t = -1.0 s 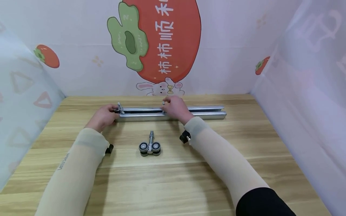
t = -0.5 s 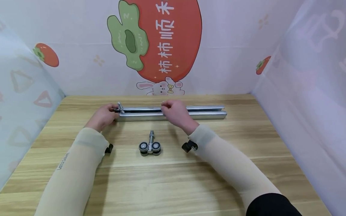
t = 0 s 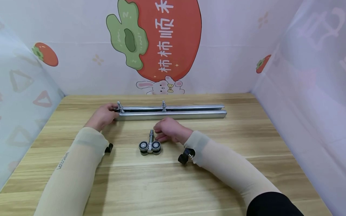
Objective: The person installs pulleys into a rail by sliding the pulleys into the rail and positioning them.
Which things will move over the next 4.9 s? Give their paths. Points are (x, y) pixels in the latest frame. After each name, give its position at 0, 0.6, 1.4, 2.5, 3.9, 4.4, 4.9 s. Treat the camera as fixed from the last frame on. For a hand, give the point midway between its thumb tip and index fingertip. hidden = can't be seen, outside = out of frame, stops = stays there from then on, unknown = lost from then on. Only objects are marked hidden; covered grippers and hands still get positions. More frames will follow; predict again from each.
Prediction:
metal four-wheel pulley with bolt: (150, 145) (150, 146) (150, 146) (152, 138) (193, 126) (209, 124) (229, 122)
right hand: (151, 129) (146, 132) (145, 129) (148, 131) (193, 120) (210, 119) (231, 116)

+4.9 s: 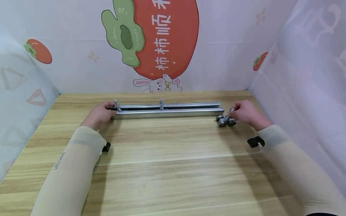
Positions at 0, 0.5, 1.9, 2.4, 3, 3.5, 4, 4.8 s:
metal four-wheel pulley with bolt: (227, 119) (241, 118) (237, 109) (229, 109) (227, 108) (224, 108) (219, 108) (215, 107)
right hand: (228, 114) (243, 111) (240, 103) (231, 101) (229, 101) (226, 101) (220, 102) (214, 102)

